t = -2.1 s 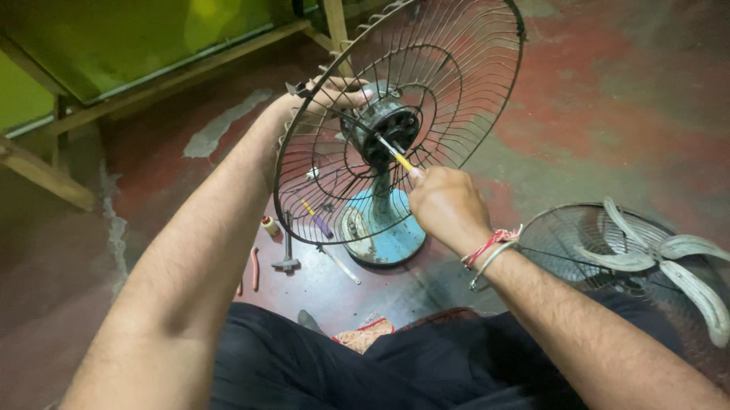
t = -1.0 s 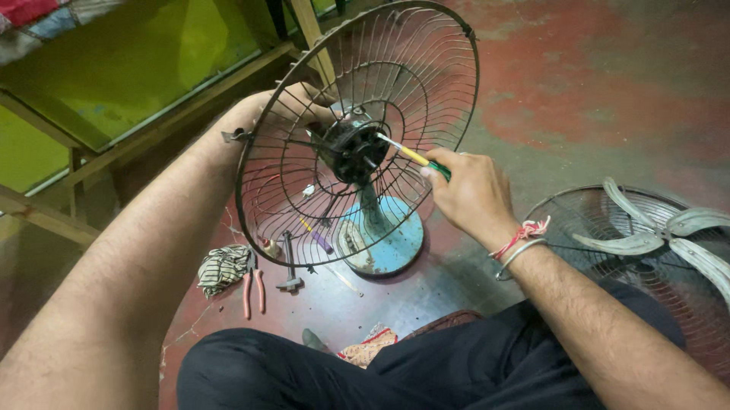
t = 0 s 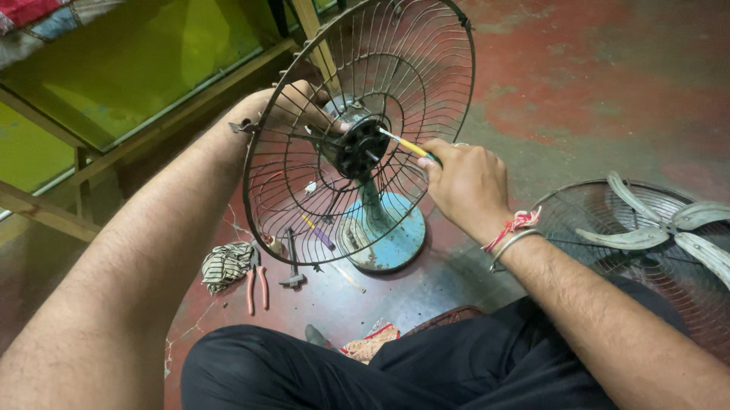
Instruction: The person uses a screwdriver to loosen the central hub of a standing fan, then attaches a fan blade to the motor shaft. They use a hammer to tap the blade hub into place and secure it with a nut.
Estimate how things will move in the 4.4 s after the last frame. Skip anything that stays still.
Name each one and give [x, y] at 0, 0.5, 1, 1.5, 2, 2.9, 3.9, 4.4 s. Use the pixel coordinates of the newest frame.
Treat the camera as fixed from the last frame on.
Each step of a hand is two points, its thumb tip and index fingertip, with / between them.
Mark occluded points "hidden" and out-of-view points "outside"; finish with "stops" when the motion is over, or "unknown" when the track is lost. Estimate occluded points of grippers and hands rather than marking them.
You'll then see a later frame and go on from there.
standing fan with blue base and wire guard: [359, 148] [361, 147] [358, 145] [363, 142] [367, 145] [360, 137] [369, 135] [369, 130]
left hand: [342, 132]/[332, 119] [344, 129]/[340, 120] [338, 87]/[339, 90] [370, 46]/[369, 8] [355, 34]/outside [345, 158]/[342, 128] [373, 155]/[356, 105] [365, 135]/[334, 88]
right hand: [421, 159]/[422, 146] [423, 157]/[428, 148] [425, 152]/[432, 146] [431, 155]/[436, 143] [427, 156]/[434, 144] [427, 155]/[434, 145] [419, 157]/[428, 148] [417, 161]/[423, 152]

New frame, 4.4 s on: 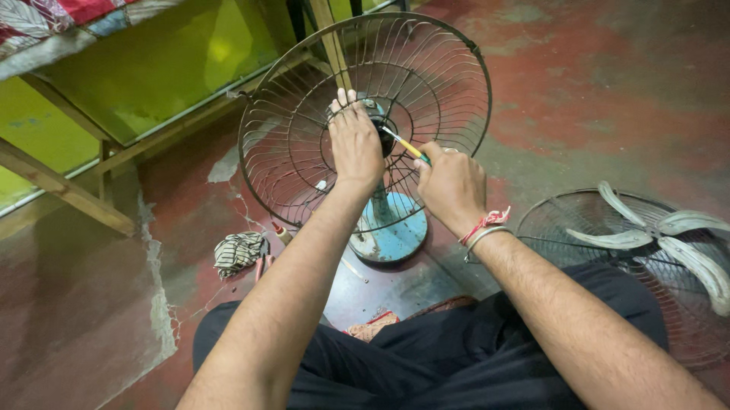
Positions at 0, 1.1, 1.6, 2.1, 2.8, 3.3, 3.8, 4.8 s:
left hand: [373, 139]/[348, 96] [368, 130]/[359, 93] [370, 123]/[360, 91] [372, 124]/[368, 96] [369, 127]/[369, 99] [367, 126]/[365, 100] [368, 123]/[366, 102] [365, 130]/[364, 105]
right hand: [417, 161]/[422, 155] [417, 167]/[424, 162] [415, 162]/[424, 161] [415, 152]/[420, 154] [413, 154]/[417, 155] [409, 157]/[418, 159] [410, 155]/[417, 159] [410, 149]/[406, 167]

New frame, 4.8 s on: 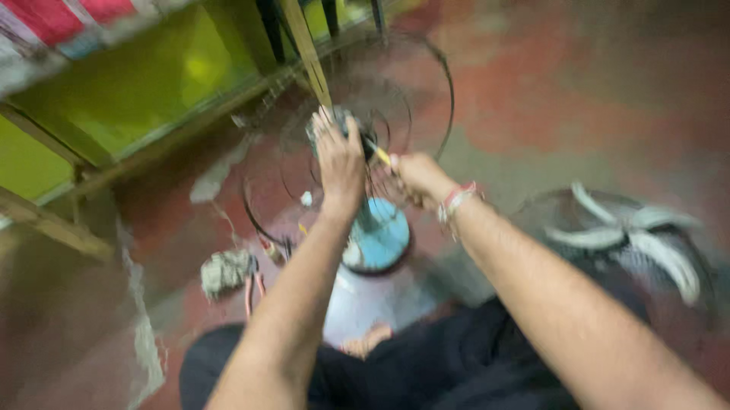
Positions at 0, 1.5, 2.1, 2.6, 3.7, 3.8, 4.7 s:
green and yellow screwdriver: [383, 156] [386, 148] [397, 147] [418, 181] [423, 260] [423, 262] [409, 254]
standing fan with blue base and wire guard: [358, 137] [362, 138] [356, 135] [357, 136] [349, 147] [349, 147] [347, 152]
left hand: [346, 143]/[344, 118] [351, 136]/[347, 115] [339, 134]/[341, 105] [334, 134]/[335, 104] [335, 228]/[336, 224] [333, 228]/[335, 223] [356, 265]/[342, 234]
right hand: [392, 159]/[389, 176] [392, 151]/[396, 160] [402, 157]/[408, 160] [411, 192]/[417, 188] [414, 263]/[418, 257] [411, 263]/[416, 254] [393, 259]/[395, 243]

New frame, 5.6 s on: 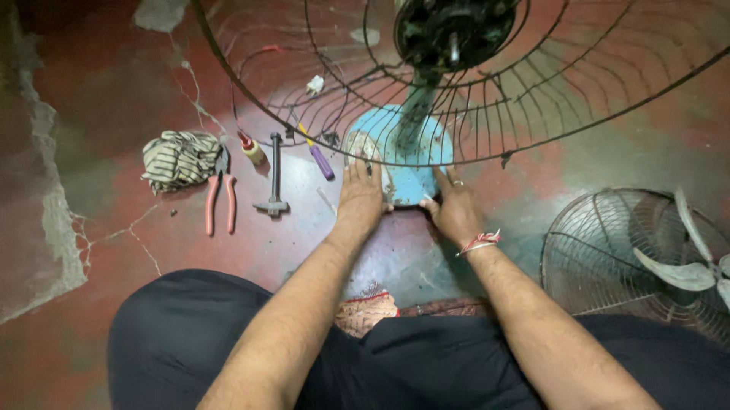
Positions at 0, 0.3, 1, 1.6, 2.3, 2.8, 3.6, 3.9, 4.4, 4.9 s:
standing fan with blue base and wire guard: [449, 40] [453, 34] [478, 34] stops
left hand: [390, 206]/[373, 157] [394, 185]/[363, 148] [328, 152]/[330, 149] [324, 151]/[328, 151] [383, 146]/[376, 160] [430, 119]/[422, 119] [429, 76]/[412, 37] [563, 128]/[556, 107] [695, 255]/[699, 220] [628, 270]/[614, 250]
right hand: [423, 204]/[438, 167] [441, 174]/[457, 152] [494, 177]/[484, 165] [495, 172]/[483, 164] [505, 184]/[527, 146] [554, 204]/[594, 156] [591, 178]/[661, 123] [643, 133]/[717, 83] outside [716, 295]/outside

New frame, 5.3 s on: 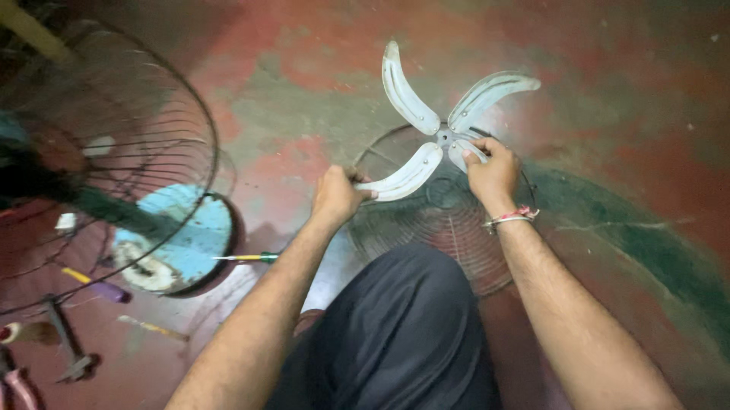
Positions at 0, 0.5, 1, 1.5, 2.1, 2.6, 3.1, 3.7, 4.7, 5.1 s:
grey four-wing fan blade: [445, 137] [288, 157] [123, 255] outside outside outside outside outside outside outside
left hand: [373, 196]/[364, 183] [257, 221]/[240, 209] [144, 280]/[122, 269] [83, 233]/[85, 230] [65, 238]/[52, 227] [64, 242]/[50, 228] [64, 241]/[52, 230] [69, 236]/[56, 227] [69, 244]/[57, 233] [66, 245]/[52, 233]
right hand: [466, 153]/[473, 146] [367, 145]/[370, 138] [268, 196]/[268, 188] [134, 208]/[132, 202] [93, 163]/[108, 176] [79, 172]/[89, 181] [69, 174]/[83, 181] [125, 182]/[109, 171] [82, 183]/[93, 190] [84, 183]/[92, 191]

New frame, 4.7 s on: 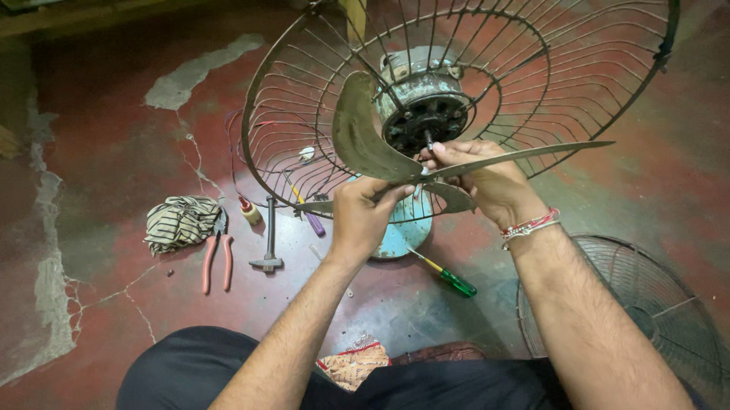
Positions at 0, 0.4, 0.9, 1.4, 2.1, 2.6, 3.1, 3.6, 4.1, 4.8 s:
grey four-wing fan blade: [423, 174] [422, 173] [424, 177] [437, 191] [462, 174] [440, 193] [440, 203] [443, 200] [473, 193] [471, 193]
left hand: [409, 189]/[406, 175] [408, 188]/[405, 174] [410, 190]/[407, 175] [419, 203]/[417, 190] [439, 225]/[422, 215] [410, 208]/[412, 201] [405, 205]/[410, 197] [410, 204]/[409, 195] [425, 214]/[408, 214] [415, 204]/[415, 193]
right hand: [440, 149]/[428, 155] [439, 149]/[427, 155] [450, 151]/[436, 156] [453, 209]/[451, 195] [464, 199]/[469, 187] [431, 210]/[446, 211] [443, 203]/[451, 193] [443, 205]/[451, 195] [468, 199]/[469, 188] [482, 190]/[480, 171]

